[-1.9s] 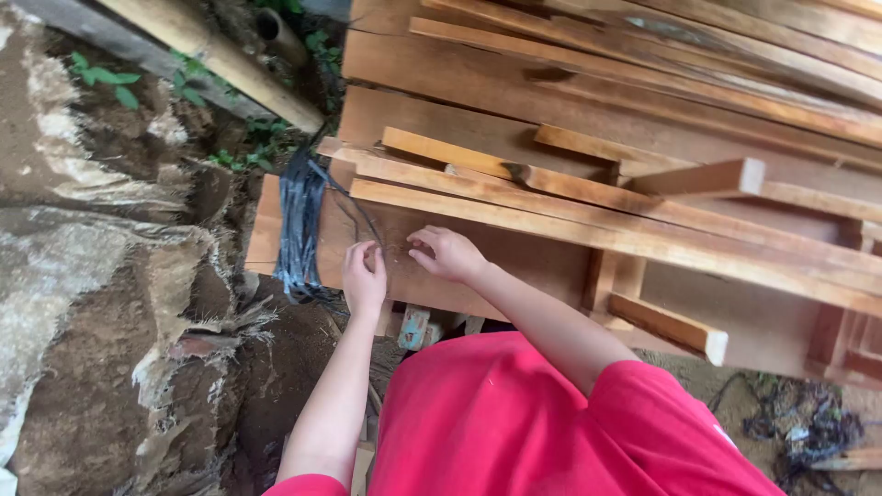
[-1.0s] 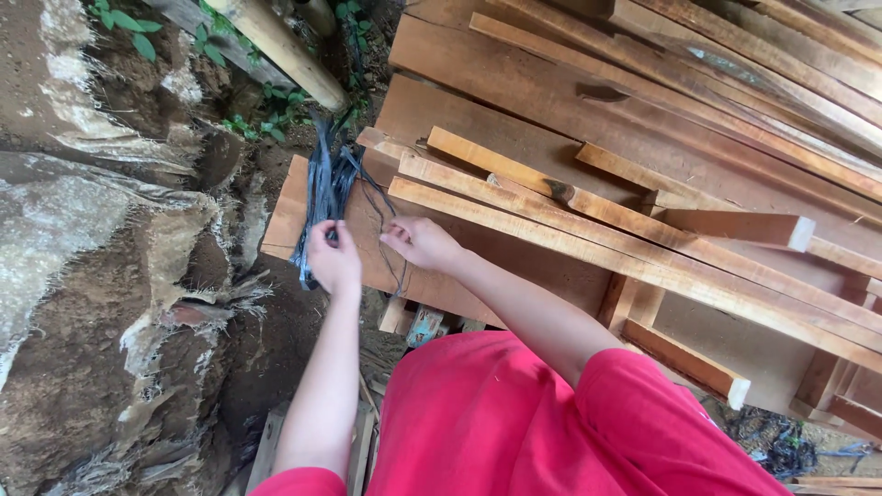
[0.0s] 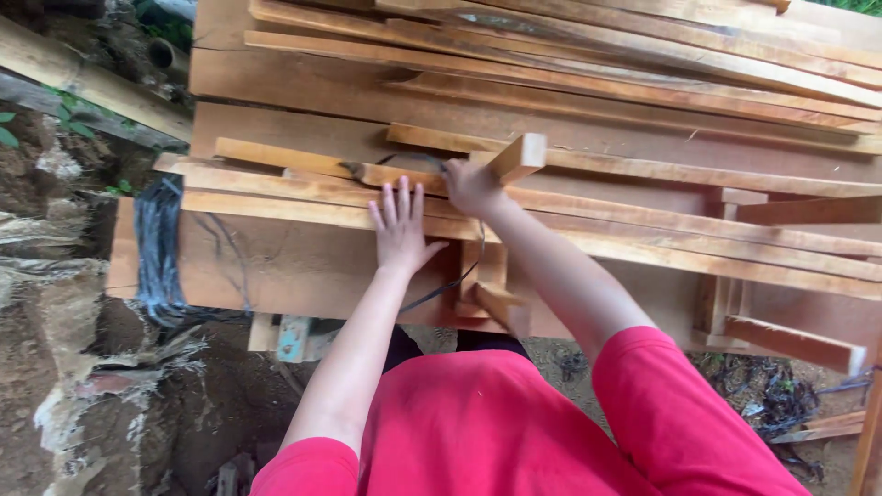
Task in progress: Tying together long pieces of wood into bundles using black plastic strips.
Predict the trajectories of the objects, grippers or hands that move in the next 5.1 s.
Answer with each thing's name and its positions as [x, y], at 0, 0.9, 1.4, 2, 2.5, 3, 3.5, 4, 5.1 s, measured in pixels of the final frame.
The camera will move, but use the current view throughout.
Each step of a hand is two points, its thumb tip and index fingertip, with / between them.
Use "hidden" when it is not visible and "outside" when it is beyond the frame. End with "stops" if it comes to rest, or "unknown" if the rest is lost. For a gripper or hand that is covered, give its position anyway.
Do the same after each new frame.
black plastic strip: [478, 231] [499, 249] [490, 240] [486, 220] [489, 256] [481, 254] [460, 224] [441, 218] [490, 142]
left hand: [441, 246]/[419, 183] [452, 240]/[429, 180] [403, 249]/[413, 244] [405, 242]/[419, 235] [421, 256]/[418, 252] [434, 257]/[437, 259] [449, 245]/[457, 248] [433, 239]/[442, 245] [458, 220]/[462, 229]
right hand: [444, 175]/[453, 177] [460, 176]/[458, 169] [437, 163]/[440, 166] [411, 159]/[435, 173] [442, 177]/[450, 179] [485, 196]/[483, 189] [470, 204]/[458, 188] [438, 173]/[442, 181] [446, 143]/[434, 156]

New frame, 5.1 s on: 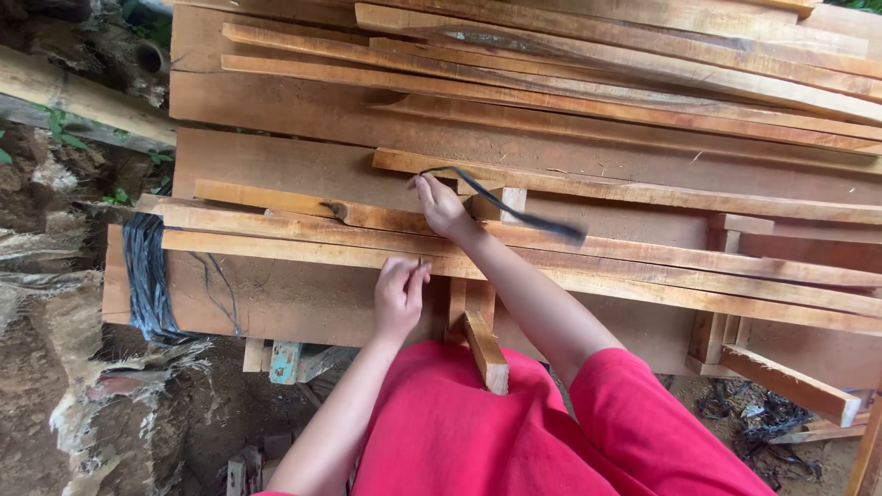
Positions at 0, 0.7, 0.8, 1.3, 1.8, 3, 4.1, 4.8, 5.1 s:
black plastic strip: [462, 179] [410, 227] [408, 229] [407, 209] [408, 212] [410, 219] stops
left hand: [424, 267]/[429, 274] [415, 187]/[407, 190] [414, 182]/[407, 184] [418, 234]/[403, 222] [416, 264]/[418, 266] [420, 213]/[419, 207] [416, 206]/[413, 204] [406, 203]/[406, 201] [405, 202]/[420, 204]
right hand: [417, 178]/[407, 187] [409, 215]/[407, 220] [408, 217]/[408, 222] [408, 204]/[419, 221] [410, 203]/[410, 204] [414, 193]/[412, 201] [419, 214]/[423, 211] [422, 201]/[428, 206] [420, 185]/[429, 202]

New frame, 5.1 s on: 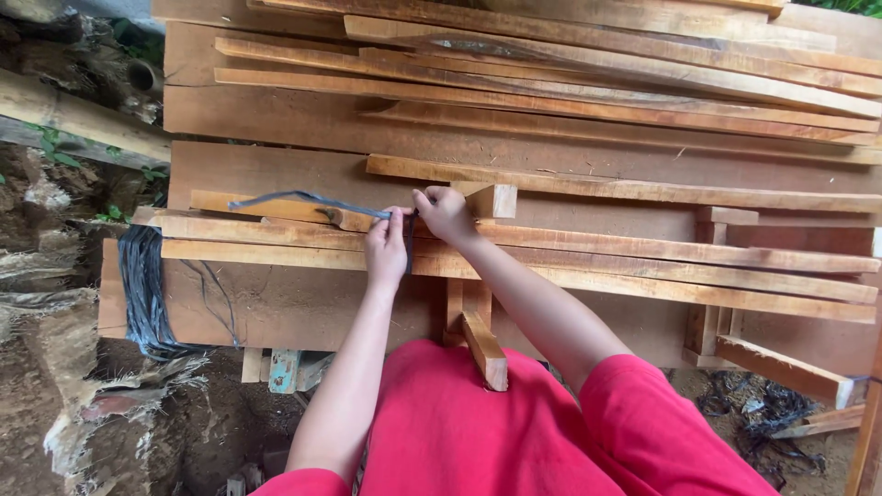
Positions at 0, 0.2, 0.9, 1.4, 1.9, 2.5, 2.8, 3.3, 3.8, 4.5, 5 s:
black plastic strip: [408, 230] [402, 239] [407, 204] [404, 242] [410, 223] [435, 235] [422, 223] [421, 215] [447, 244] [439, 233] [431, 228]
left hand: [399, 212]/[414, 213] [411, 235]/[425, 235] [419, 203]/[422, 230] [423, 247]/[402, 216] [410, 200]/[419, 217] [432, 239]/[428, 240] [422, 227]/[426, 243] [427, 231]/[427, 247] [430, 242]/[430, 234] stops
right hand: [413, 194]/[422, 211] [419, 189]/[424, 197] [405, 195]/[416, 202] [410, 188]/[412, 193] [409, 192]/[410, 199] [413, 185]/[416, 192] [415, 184]/[413, 191] [414, 179]/[415, 187] [418, 202]/[431, 207] [418, 196]/[419, 207] [427, 159]/[417, 171]

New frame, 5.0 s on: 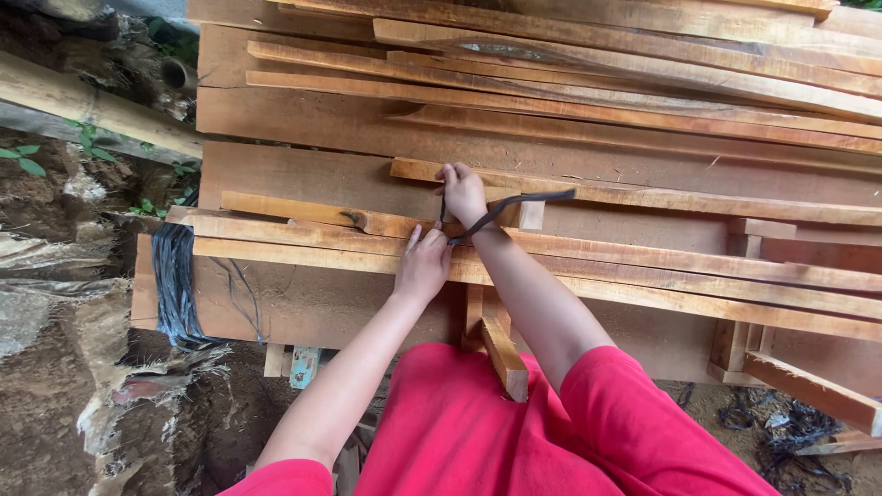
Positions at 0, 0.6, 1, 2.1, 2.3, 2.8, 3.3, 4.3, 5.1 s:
black plastic strip: [449, 237] [463, 251] [456, 246] [435, 215] [436, 213] [433, 234] [434, 230] [438, 228] [438, 220]
left hand: [450, 247]/[447, 250] [448, 249]/[448, 240] [448, 248]/[443, 251] [430, 190]/[433, 210] [439, 194]/[438, 214] [434, 239]/[429, 218] [436, 222]/[436, 225] [422, 209]/[425, 208] [426, 219]/[427, 216]
right hand: [447, 168]/[437, 179] [437, 216]/[437, 226] [431, 217]/[436, 219] [442, 212]/[443, 217] [443, 215]/[443, 219] [441, 212]/[444, 219] [437, 213]/[444, 220] [435, 202]/[446, 189] [439, 201]/[434, 208]

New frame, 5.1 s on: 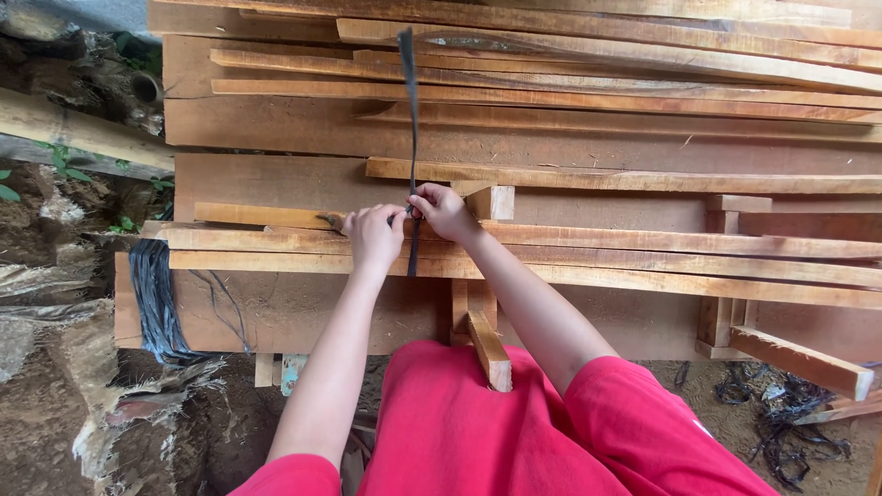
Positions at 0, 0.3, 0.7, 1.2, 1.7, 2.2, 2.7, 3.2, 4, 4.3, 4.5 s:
left hand: [402, 216]/[403, 213] [407, 213]/[404, 211] [409, 215]/[406, 212] [409, 211]/[404, 211] [413, 209]/[406, 209] [411, 206]/[403, 209] [414, 207]/[413, 205] [415, 192]/[413, 201] [415, 182]/[417, 192] [409, 188]/[414, 196] [408, 186]/[409, 193]
right hand: [412, 197]/[408, 204] [412, 199]/[411, 207] [414, 209]/[407, 205] [419, 216]/[416, 212] [417, 217]/[418, 218] [416, 214]/[418, 211] [420, 209]/[418, 207] [421, 209]/[423, 207] [423, 225]/[428, 226] [420, 222]/[415, 230] [423, 232]/[420, 243]

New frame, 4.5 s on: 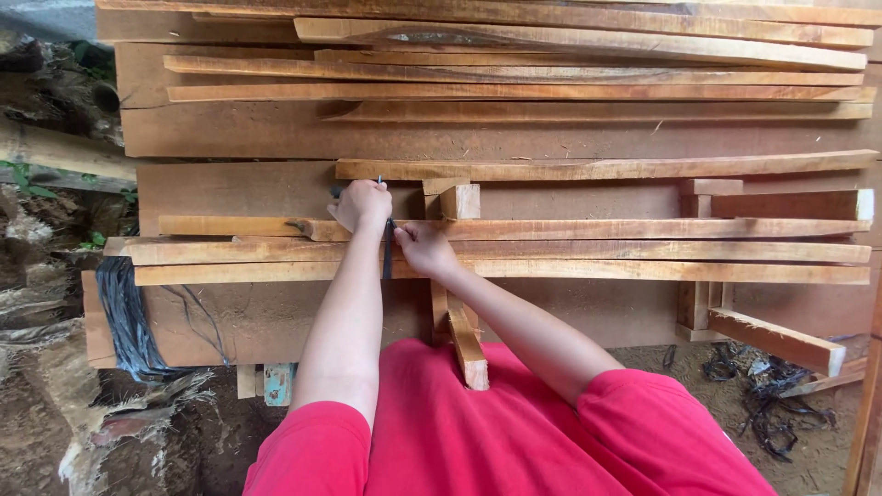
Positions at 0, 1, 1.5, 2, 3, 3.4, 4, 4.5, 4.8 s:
black plastic strip: hidden hidden hidden hidden hidden hidden hidden [87, 335] [117, 331]
left hand: [380, 187]/[382, 194] [382, 180]/[381, 185] [412, 296]/[378, 223] [388, 286]/[380, 222] [308, 299]/[295, 270] [143, 343]/[147, 337] [115, 345]/[102, 344] [97, 342]/[95, 342] [153, 339]/[154, 334]
right hand: [398, 233]/[396, 244] [396, 240]/[402, 214] [409, 289]/[397, 222] [410, 291]/[395, 226] [299, 277]/[298, 241] [142, 360]/[148, 343] [139, 361]/[146, 345] [112, 356]/[124, 341] [64, 329]/[91, 312]

